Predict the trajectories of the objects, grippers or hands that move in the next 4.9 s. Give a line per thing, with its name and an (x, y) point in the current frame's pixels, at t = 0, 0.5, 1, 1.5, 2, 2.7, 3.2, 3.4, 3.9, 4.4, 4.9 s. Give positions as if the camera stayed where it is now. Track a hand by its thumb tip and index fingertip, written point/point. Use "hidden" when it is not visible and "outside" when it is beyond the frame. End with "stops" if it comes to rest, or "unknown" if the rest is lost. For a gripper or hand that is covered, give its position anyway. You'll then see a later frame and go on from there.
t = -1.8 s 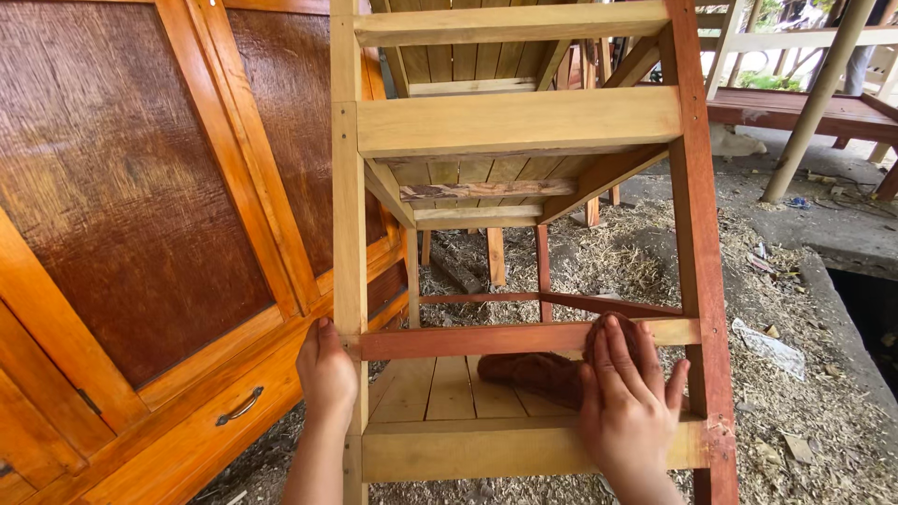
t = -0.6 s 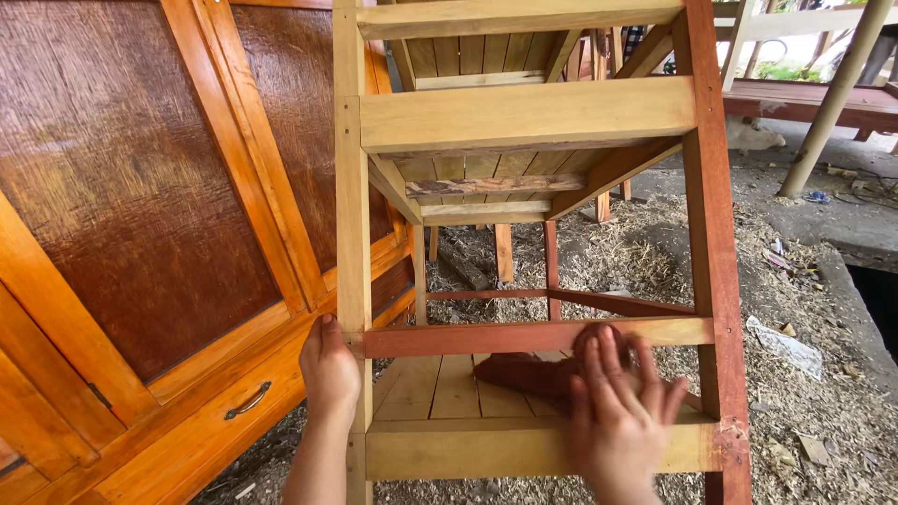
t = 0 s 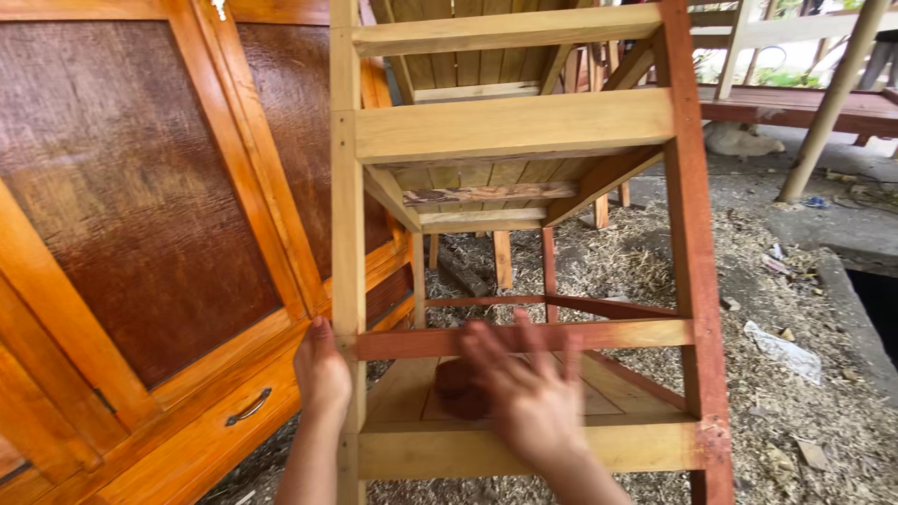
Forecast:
reddish-brown staining rag: (470, 386) (576, 380) (577, 375) (623, 381) (623, 378) (617, 375) (615, 379) (601, 375) (601, 374) (584, 373) (558, 364)
left hand: (315, 307)/(335, 319) (543, 381)/(527, 338) (536, 391)/(520, 350) (538, 386)/(522, 348) (545, 386)/(533, 343) (545, 390)/(531, 349) (547, 389)/(533, 349) (548, 388)/(532, 346) (543, 387)/(530, 347) (538, 394)/(521, 356) (544, 404)/(518, 366)
right hand: (505, 379)/(466, 339) (583, 378)/(598, 330) (613, 395)/(607, 354) (668, 373)/(681, 333) (676, 371)/(692, 335) (660, 372)/(672, 332) (642, 377)/(658, 335) (629, 377)/(644, 340) (606, 385)/(616, 345) (597, 385)/(613, 342) (539, 409)/(541, 365)

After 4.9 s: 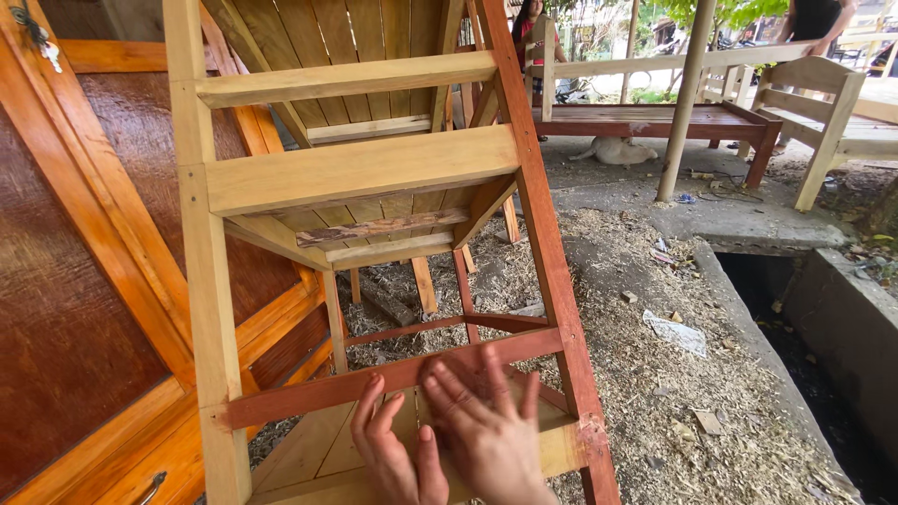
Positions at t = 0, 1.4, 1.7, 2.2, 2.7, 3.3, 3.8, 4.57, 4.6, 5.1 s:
reddish-brown staining rag: (446, 382) (382, 408) (408, 394) (450, 394) (378, 399) (350, 415) (390, 398) (454, 393) (454, 396) (395, 394)
left hand: (425, 425)/(400, 392) (256, 451)/(216, 439) (271, 443)/(250, 419) (263, 462)/(248, 438) (269, 453)/(245, 433) (270, 448)/(246, 433) (287, 435)/(251, 411) (290, 430)/(254, 409) (289, 430)/(254, 410) (306, 427)/(258, 404)
right hand: (433, 430)/(429, 386) (244, 464)/(259, 393) (313, 433)/(286, 393) (467, 353)/(471, 330) (279, 379)/(265, 350) (271, 396)/(295, 384) (248, 399)/(273, 388) (476, 340)/(483, 333) (485, 337)/(490, 329) (278, 400)/(300, 393)

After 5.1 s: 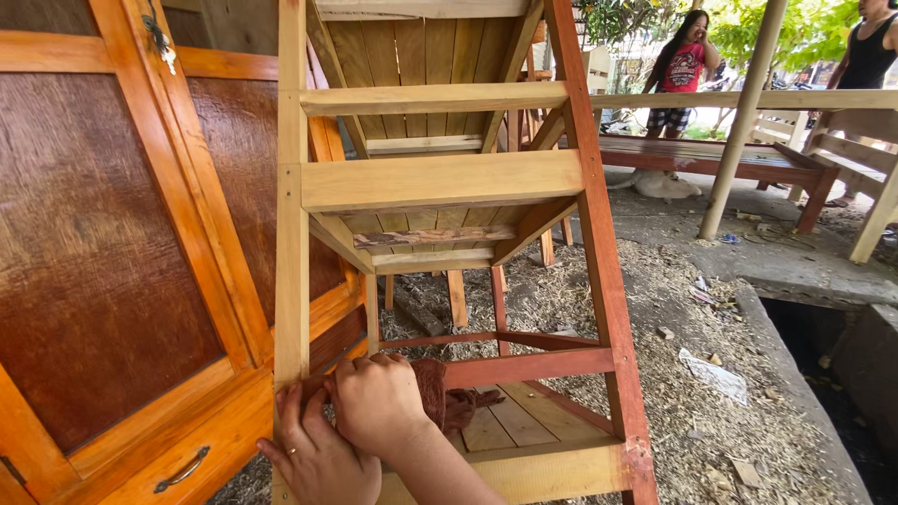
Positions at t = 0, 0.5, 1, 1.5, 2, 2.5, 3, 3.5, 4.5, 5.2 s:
reddish-brown staining rag: (441, 398) (523, 405) (524, 415) (580, 404) (546, 400) (576, 361) (578, 340) (554, 296) (553, 211) (555, 210)
left hand: (354, 419)/(315, 391) (340, 426)/(311, 395) (342, 424)/(317, 395) (518, 467)/(473, 399) (494, 358)/(519, 359) (502, 314)/(520, 311) (557, 315)/(546, 306) (546, 273)/(526, 276) (580, 182)/(555, 186) (583, 187)/(565, 186)
right hand: (335, 390)/(353, 386) (573, 353)/(576, 344) (584, 393)/(585, 381) (664, 378)/(614, 360) (629, 387)/(608, 359) (607, 386)/(581, 366) (603, 321)/(582, 296) (631, 274)/(625, 258) (602, 260)/(583, 263) (607, 265)/(592, 266)

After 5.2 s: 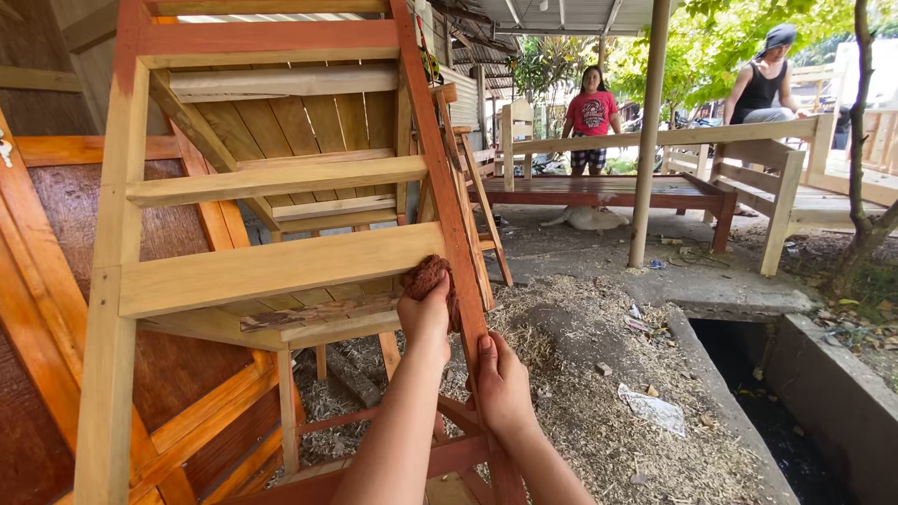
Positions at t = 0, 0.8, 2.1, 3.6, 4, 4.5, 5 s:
reddish-brown staining rag: (428, 278) (459, 381) (441, 278) (466, 401) (446, 374) (475, 393) (474, 402)
left hand: (449, 253)/(439, 252) (487, 398)/(470, 380) (466, 278)/(451, 276) (489, 430)/(468, 403) (468, 374)/(452, 353) (478, 416)/(472, 413) (487, 417)/(478, 410)
right hand: (485, 330)/(478, 329) (512, 324)/(493, 326) (504, 332)/(496, 334) (509, 327)/(497, 327) (518, 330)/(502, 329) (515, 331)/(500, 332) (508, 324)/(496, 326)

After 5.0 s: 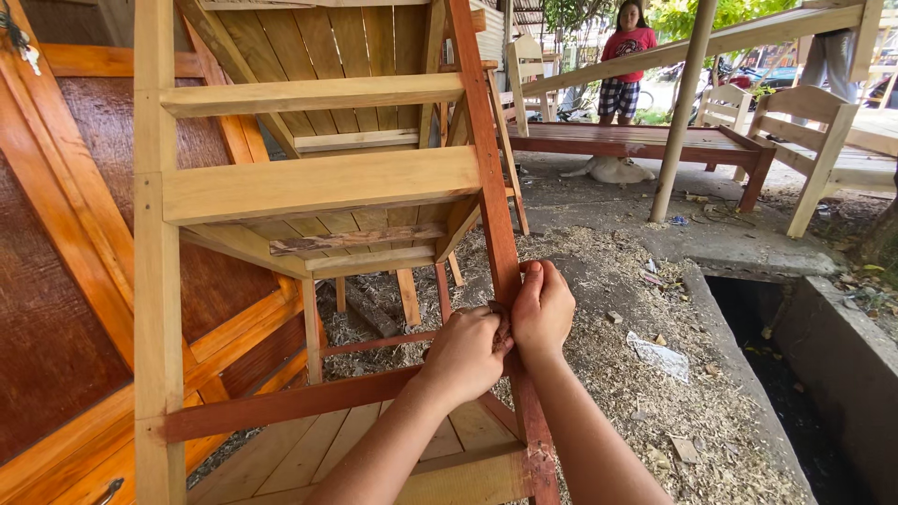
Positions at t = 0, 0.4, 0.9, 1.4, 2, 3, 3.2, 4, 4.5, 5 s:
reddish-brown staining rag: (498, 327) (498, 322) (450, 259) (506, 332) (504, 324) (501, 324) (484, 317) (480, 204) (525, 377) (479, 187)
left hand: (510, 341)/(501, 334) (511, 328)/(503, 330) (453, 223)/(457, 237) (473, 345)/(495, 337) (500, 349)/(486, 337) (516, 348)/(501, 336) (507, 322)/(489, 311) (443, 318)/(421, 292) (437, 321)/(423, 296) (442, 323)/(429, 293)
right hand: (539, 253)/(525, 256) (547, 252)/(530, 252) (553, 263)/(534, 262) (538, 257)/(527, 261) (550, 259)/(525, 266) (547, 246)/(528, 251) (556, 248)/(530, 255) (462, 169)/(497, 142) (536, 372)/(541, 336) (464, 191)/(465, 157)

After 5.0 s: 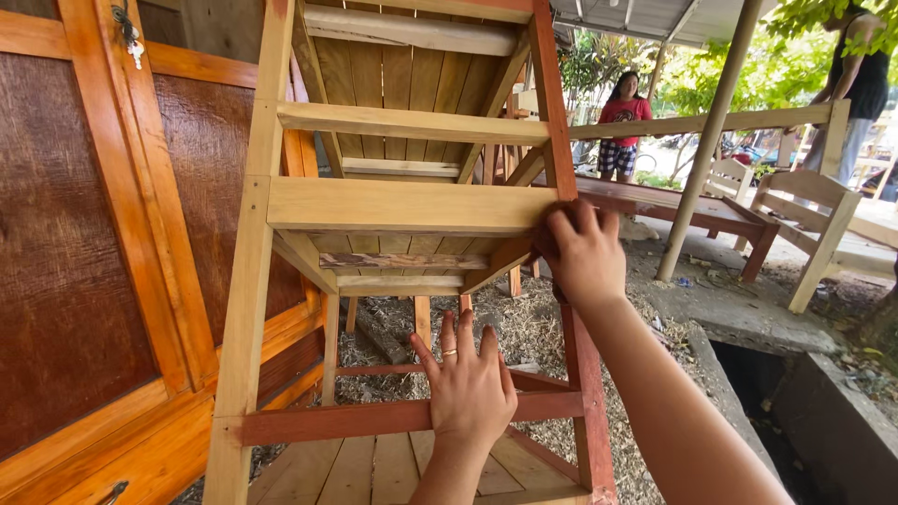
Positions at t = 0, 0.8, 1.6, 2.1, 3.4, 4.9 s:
reddish-brown staining rag: (554, 236) (540, 254) (559, 258) (571, 261) (557, 250) (599, 338)
left hand: (499, 359)/(485, 328) (496, 361)/(480, 339) (495, 362)/(474, 338) stops
right hand: (538, 237)/(545, 207) (546, 257)/(536, 246) (518, 273)/(519, 265) (517, 263)/(518, 259) (536, 298)/(527, 282) (658, 351)/(643, 358)

